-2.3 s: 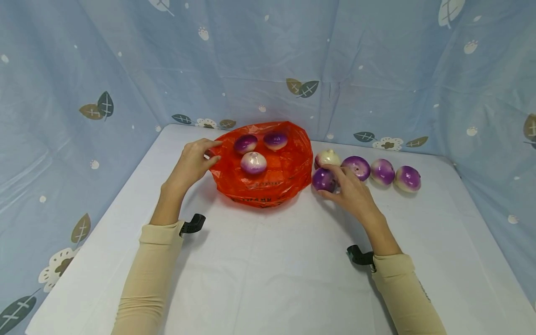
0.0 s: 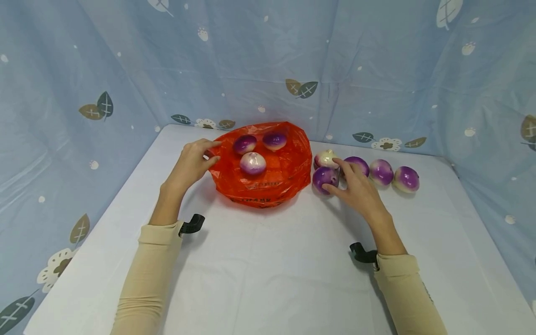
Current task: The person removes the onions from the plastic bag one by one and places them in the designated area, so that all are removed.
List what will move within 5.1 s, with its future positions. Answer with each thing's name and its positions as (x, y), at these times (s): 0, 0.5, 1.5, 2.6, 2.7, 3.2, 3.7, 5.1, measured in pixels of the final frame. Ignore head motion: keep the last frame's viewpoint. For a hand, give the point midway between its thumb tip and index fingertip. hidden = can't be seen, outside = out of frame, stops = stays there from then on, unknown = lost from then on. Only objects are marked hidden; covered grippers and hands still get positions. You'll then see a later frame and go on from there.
right hand: (329, 174) (324, 164) (293, 159) (259, 165) (257, 164) (247, 165) stops

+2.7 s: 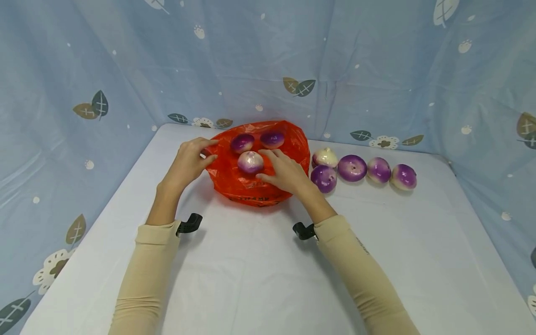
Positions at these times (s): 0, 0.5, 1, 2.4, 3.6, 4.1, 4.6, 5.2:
pale white-and-purple onion: (250, 162) (250, 162) (250, 162) (252, 164) (261, 166) (269, 164) (281, 164) (295, 162)
right hand: (255, 163) (245, 164) (244, 165) (245, 165) (254, 167) (262, 164) (274, 165) (291, 164)

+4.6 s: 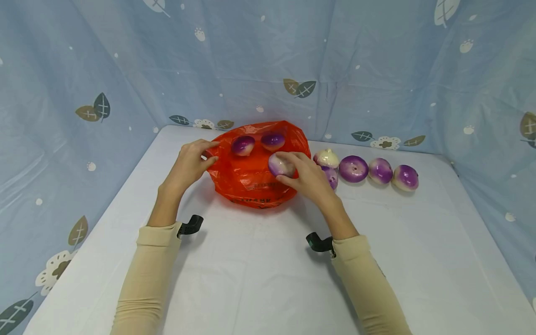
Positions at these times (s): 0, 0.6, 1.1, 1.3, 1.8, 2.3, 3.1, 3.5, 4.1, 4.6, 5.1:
red plastic bag: hidden hidden (260, 166) (260, 166) (259, 166) (260, 166) (259, 165) (259, 165) (258, 167) (254, 169) (249, 174)
pale white-and-purple onion: (281, 165) (296, 163) (316, 163) (324, 162) (342, 168) (349, 176) (350, 186) stops
right hand: (275, 166) (291, 165) (312, 165) (321, 164) (339, 169) (347, 179) (350, 187) (350, 188) (352, 186) stops

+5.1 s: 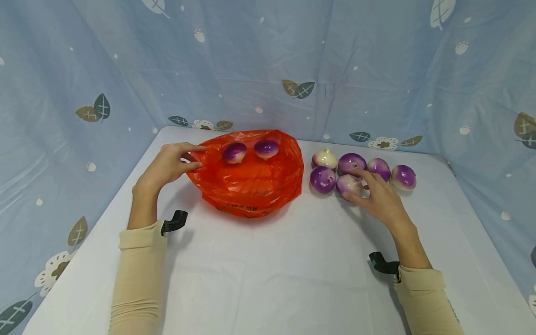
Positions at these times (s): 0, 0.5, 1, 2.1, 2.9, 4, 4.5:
right hand: (351, 183) (336, 163) (298, 154) (265, 154) (261, 155) stops

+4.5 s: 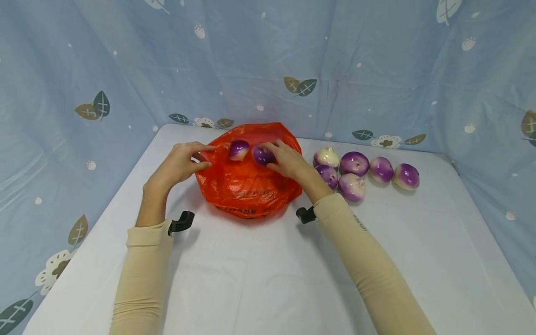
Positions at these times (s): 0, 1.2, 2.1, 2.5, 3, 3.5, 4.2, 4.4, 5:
purple onion: (264, 154) (264, 161) (272, 161) (285, 158) (310, 161) (338, 163) (373, 168) (378, 174) (382, 186)
right hand: (260, 156) (256, 163) (265, 162) (279, 159) (305, 163) (336, 165) (372, 169) (377, 173) (378, 186)

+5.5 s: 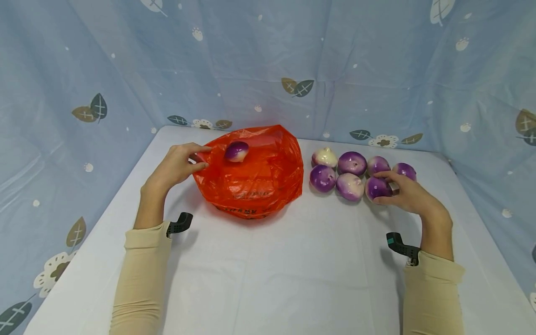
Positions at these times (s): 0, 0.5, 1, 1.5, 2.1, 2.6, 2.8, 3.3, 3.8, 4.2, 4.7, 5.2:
left hand: (205, 158) (205, 158) (206, 158) (205, 157) (206, 157) (209, 147) (211, 147) (208, 150) (212, 155) stops
right hand: (374, 189) (377, 187) (383, 191) (383, 186) (369, 168) (363, 167) (361, 167) (342, 168) (311, 170) (280, 174) (255, 171) (245, 163)

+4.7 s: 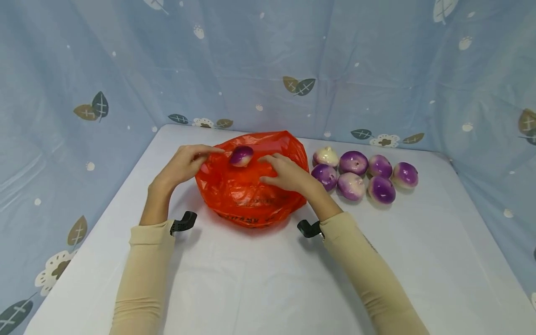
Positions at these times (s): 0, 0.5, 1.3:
right hand: (256, 170) (246, 162) (241, 163)

